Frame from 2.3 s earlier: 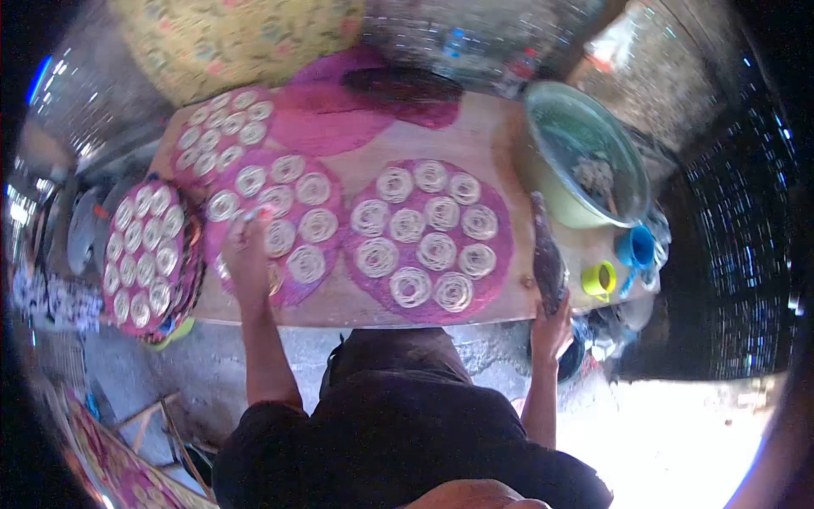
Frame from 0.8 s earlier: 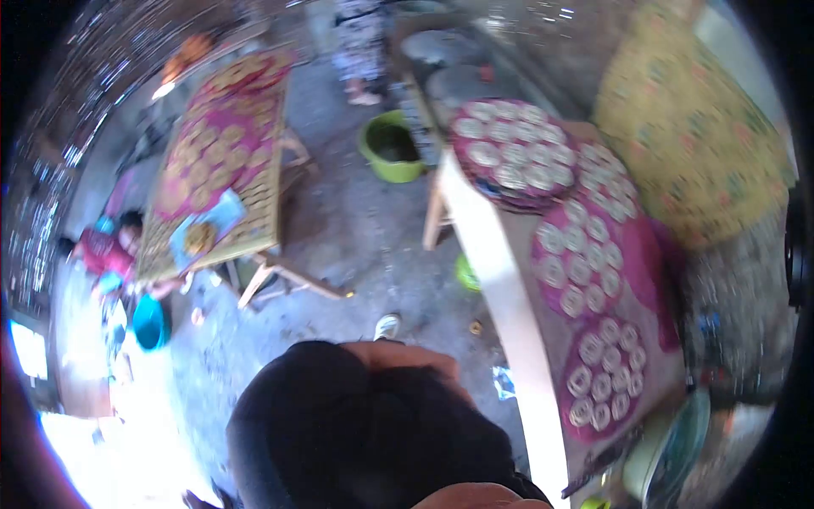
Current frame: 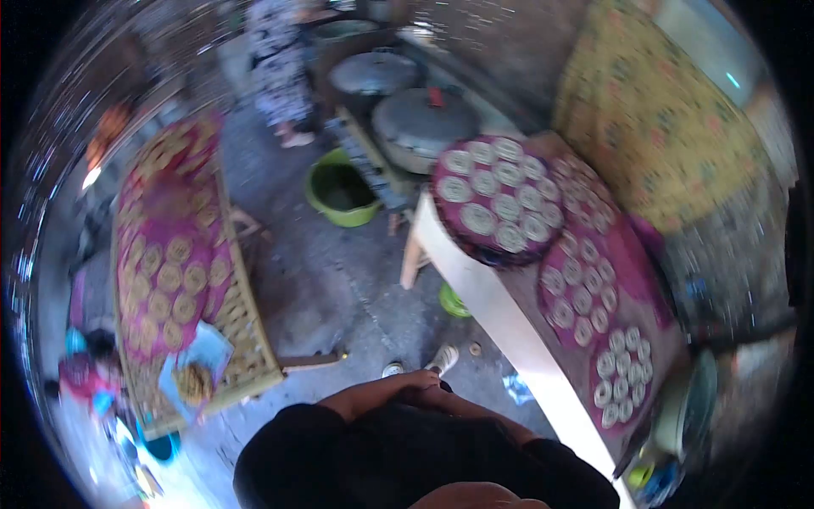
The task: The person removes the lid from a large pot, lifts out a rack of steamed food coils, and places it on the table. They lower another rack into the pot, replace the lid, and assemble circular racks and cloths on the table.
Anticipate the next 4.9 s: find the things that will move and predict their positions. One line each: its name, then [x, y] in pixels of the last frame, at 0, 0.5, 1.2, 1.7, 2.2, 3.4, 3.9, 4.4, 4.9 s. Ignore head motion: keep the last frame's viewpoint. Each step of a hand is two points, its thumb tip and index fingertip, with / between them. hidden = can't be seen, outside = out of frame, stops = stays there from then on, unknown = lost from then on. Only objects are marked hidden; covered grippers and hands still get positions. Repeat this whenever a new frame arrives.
large metal lid with red handle: [425, 121] [425, 121] [425, 121] [425, 121] [425, 121] [425, 121] [422, 111] [429, 107] [511, 32]
left hand: [438, 383]/[440, 386] [404, 376]/[401, 373] [440, 367]/[433, 366] [392, 345]/[388, 344] [351, 362]/[351, 360] [349, 221]/[345, 221] [330, 203]/[327, 207] [324, 199]/[324, 204] [342, 195]/[340, 199]
right hand: [405, 399]/[401, 396] [431, 398]/[429, 393] [479, 441]/[464, 444] [469, 396]/[466, 407] [454, 373]/[456, 379] [568, 260]/[569, 277] [438, 84]/[443, 91] [443, 77]/[439, 84] [555, 31]/[546, 37]

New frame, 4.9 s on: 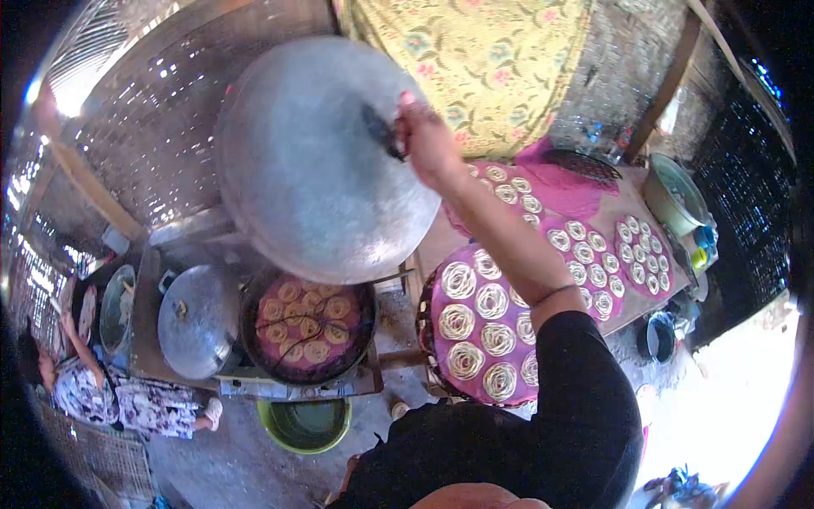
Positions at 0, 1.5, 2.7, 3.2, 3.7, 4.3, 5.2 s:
large metal lid with red handle: [328, 159] [591, 137] [580, 179] stops
left hand: [365, 452]/[366, 454] [479, 455]/[478, 458] [460, 463]/[458, 464] [482, 453]/[483, 456] [404, 445]/[398, 447] [303, 353]/[297, 349] [237, 415]/[238, 415]
right hand: [409, 96]/[400, 118] [617, 131]/[612, 137] [586, 154]/[584, 146] [624, 188]/[620, 187] [660, 259]/[642, 252] [648, 292]/[624, 281] [312, 323]/[312, 316]

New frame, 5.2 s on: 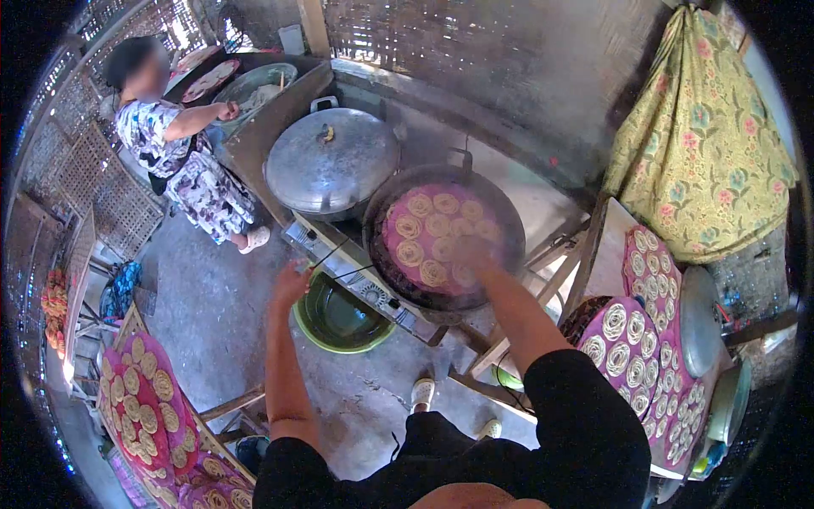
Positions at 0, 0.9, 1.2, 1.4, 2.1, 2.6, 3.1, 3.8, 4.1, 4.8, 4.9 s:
stacked rack of yellow coils with blue and black cords: [440, 237] [476, 248] [539, 382] [523, 494] hidden hidden hidden [783, 307] [775, 276] stops
left hand: [310, 268]/[309, 268] [329, 108]/[354, 126] unknown
right hand: [459, 248]/[462, 242] [626, 168]/[611, 171] [790, 204]/[763, 203] unknown

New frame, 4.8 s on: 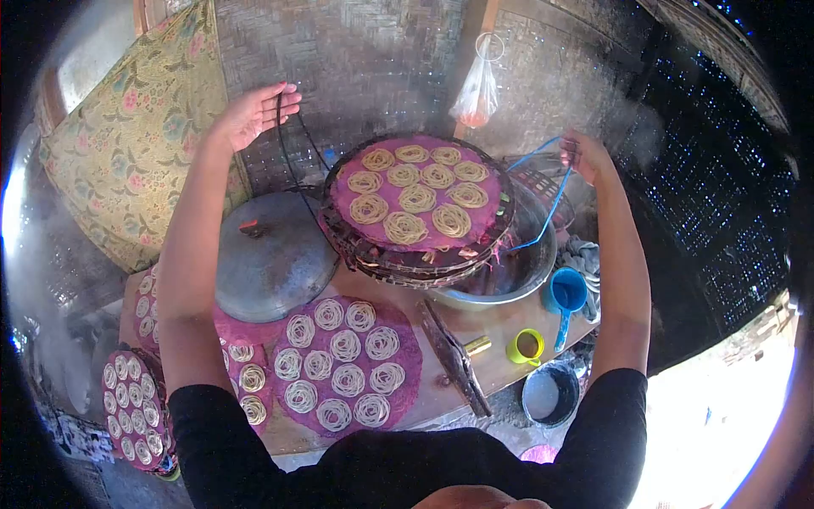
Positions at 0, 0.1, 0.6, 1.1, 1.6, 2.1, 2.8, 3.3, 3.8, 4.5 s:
left hand: [281, 83]/[295, 90] [282, 94]/[293, 99] [281, 110]/[285, 115] [292, 212]/[280, 207] [289, 250]/[286, 246] [312, 356]/[302, 346] outside [140, 494]/[143, 491] [130, 468]/[132, 465] [130, 452]/[135, 448]
right hand: [568, 128]/[563, 138] [563, 145]/[563, 155] [565, 167]/[566, 171] [533, 204]/[532, 208] [523, 219]/[529, 218] [571, 226]/[568, 214] [244, 440]/[246, 429] [190, 435]/[197, 432] [164, 354]/[174, 348] [155, 358]/[155, 356]

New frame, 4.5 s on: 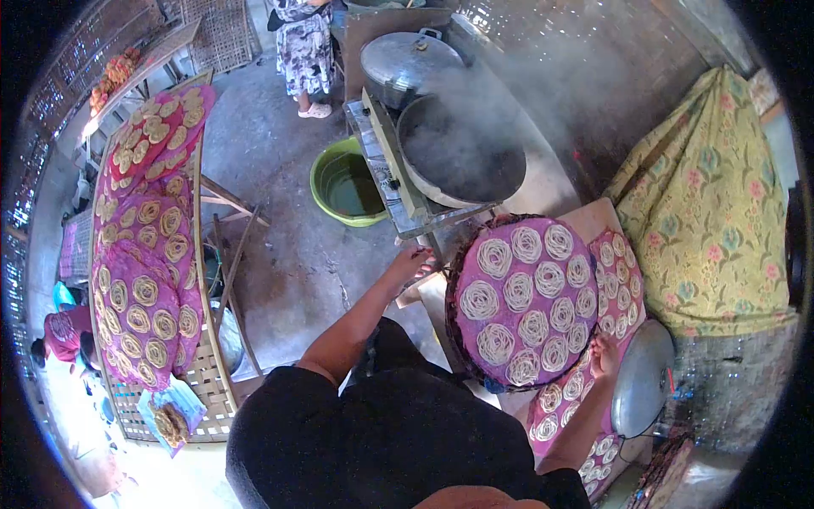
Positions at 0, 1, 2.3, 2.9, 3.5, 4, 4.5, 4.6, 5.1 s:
stacked rack of white coils with black cords: [527, 303] [523, 304] [513, 296] [506, 292] [509, 293] [512, 269] [499, 250] [492, 248] [484, 245]
left hand: [428, 252]/[431, 252] [427, 261]/[423, 255] [405, 178]/[393, 175] [443, 93]/[445, 102] [551, 117]/[540, 132] [608, 195]/[602, 187] [534, 202]/[524, 205] [523, 198]/[513, 202] [521, 231]/[513, 225]
right hand: [599, 337]/[600, 335] [637, 360]/[642, 357] [647, 395]/[654, 392] [658, 370]/[669, 362] [718, 361]/[713, 337] [683, 388]/[684, 371] [624, 328]/[621, 326] [615, 307]/[613, 307] [581, 286]/[579, 284]

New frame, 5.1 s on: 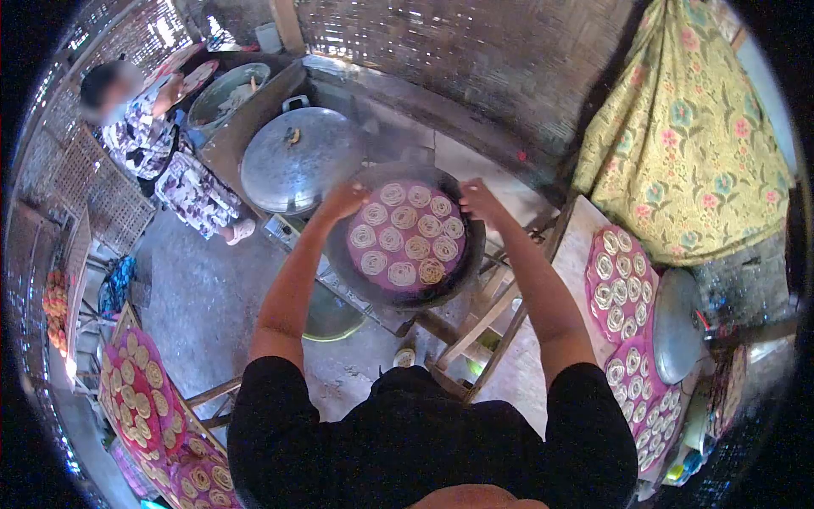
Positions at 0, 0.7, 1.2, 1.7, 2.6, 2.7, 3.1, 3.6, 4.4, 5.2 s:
large metal lid with red handle: [678, 326] [678, 326] [682, 325] [684, 325] [408, 232] [397, 233] [372, 228] [374, 230] [378, 228] [448, 240]
stacked rack of white coils with black cords: [406, 235] [370, 229] [370, 229] [370, 229] [370, 229] hidden hidden hidden hidden hidden
left hand: [367, 198]/[362, 200] [333, 279]/[323, 271] [369, 372]/[369, 372] [355, 373]/[355, 371] [354, 299]/[338, 275] [346, 290]/[331, 271] [335, 276]/[325, 265] [336, 273]/[326, 262] unknown
right hand: [455, 188]/[460, 189] [674, 277]/[673, 270] [702, 309]/[706, 305] [710, 305]/[712, 305] [422, 180]/[426, 175] [397, 187]/[401, 182] [369, 196]/[376, 192] [374, 200]/[379, 196] [375, 202]/[381, 198] [548, 324]/[551, 308]

